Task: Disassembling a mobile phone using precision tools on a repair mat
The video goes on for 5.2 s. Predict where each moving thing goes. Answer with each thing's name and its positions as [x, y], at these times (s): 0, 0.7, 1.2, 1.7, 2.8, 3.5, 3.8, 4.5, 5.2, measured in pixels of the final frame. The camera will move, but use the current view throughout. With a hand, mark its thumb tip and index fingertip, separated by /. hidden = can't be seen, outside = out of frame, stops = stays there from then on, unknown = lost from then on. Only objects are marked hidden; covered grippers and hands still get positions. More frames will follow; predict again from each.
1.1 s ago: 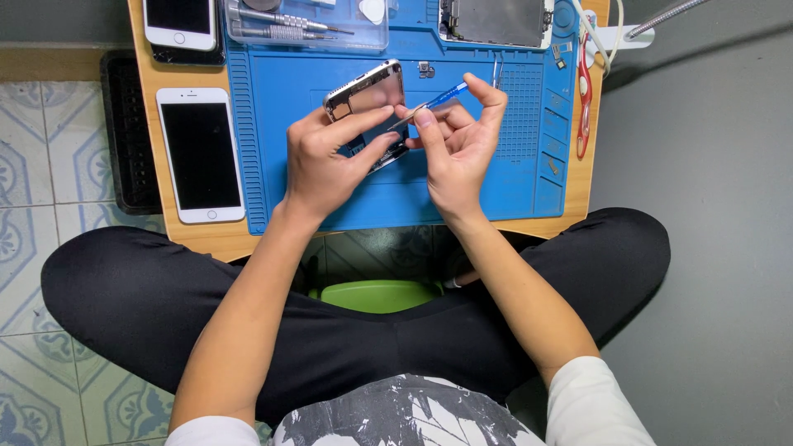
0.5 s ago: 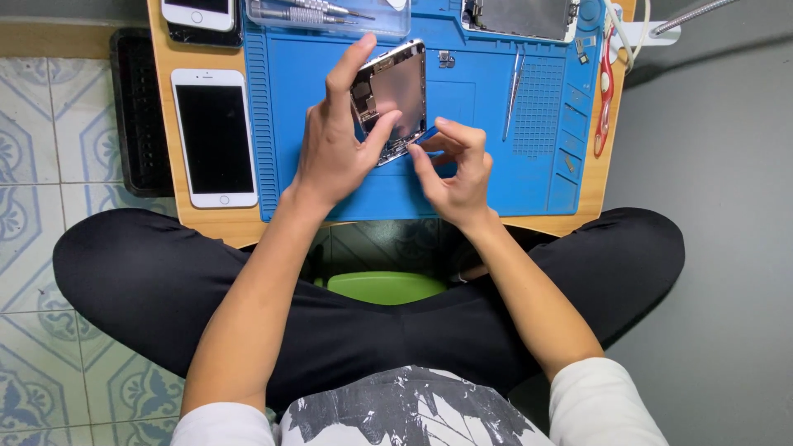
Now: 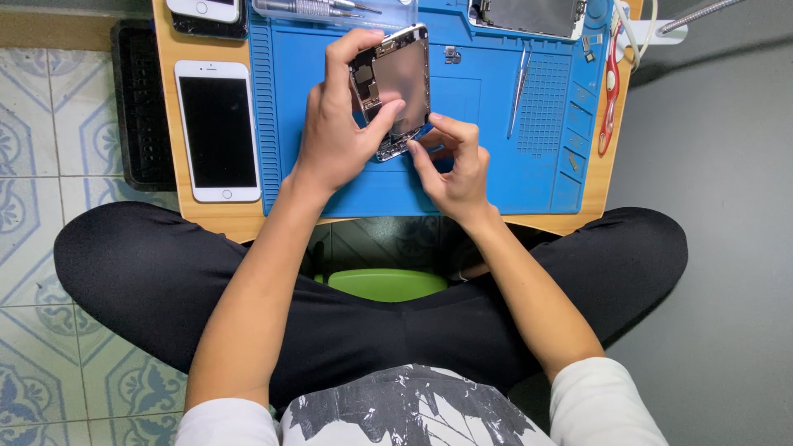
opened phone chassis: [390, 93] [394, 93] [400, 95] [406, 99] [412, 102] [414, 103] [416, 104] [412, 101] [391, 93]
blue precision screwdriver: [429, 130] hidden hidden hidden hidden hidden hidden [465, 131] hidden
left hand: [400, 101]/[375, 40] [401, 104]/[379, 44] [392, 88]/[390, 44] [396, 85]/[398, 42] [402, 88]/[405, 47] [403, 91]/[406, 49] [405, 92]/[409, 53] [400, 84]/[400, 41] [376, 64]/[371, 26]
right hand: [411, 145]/[435, 119] [409, 145]/[423, 121] [397, 133]/[398, 128] [400, 132]/[414, 132] [403, 133]/[406, 134] [403, 135]/[413, 137] [394, 138]/[417, 144] [484, 106]/[482, 93] [419, 168]/[415, 162]

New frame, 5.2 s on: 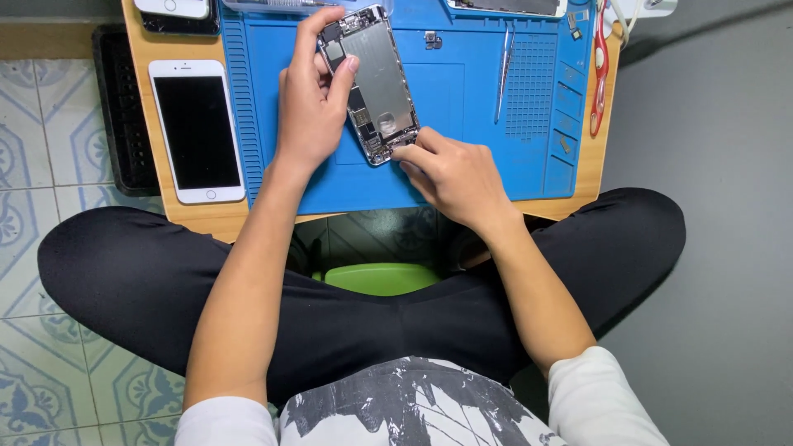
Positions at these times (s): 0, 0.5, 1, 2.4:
opened phone chassis: [369, 85] [368, 88] [372, 65] [410, 155]
left hand: [352, 57]/[343, 17] [350, 61]/[341, 21] [338, 70]/[288, 59] [393, 122]/[395, 94]
right hand: [405, 162]/[399, 155] [399, 158]/[401, 159] [433, 115]/[426, 119] [433, 97]/[431, 85]

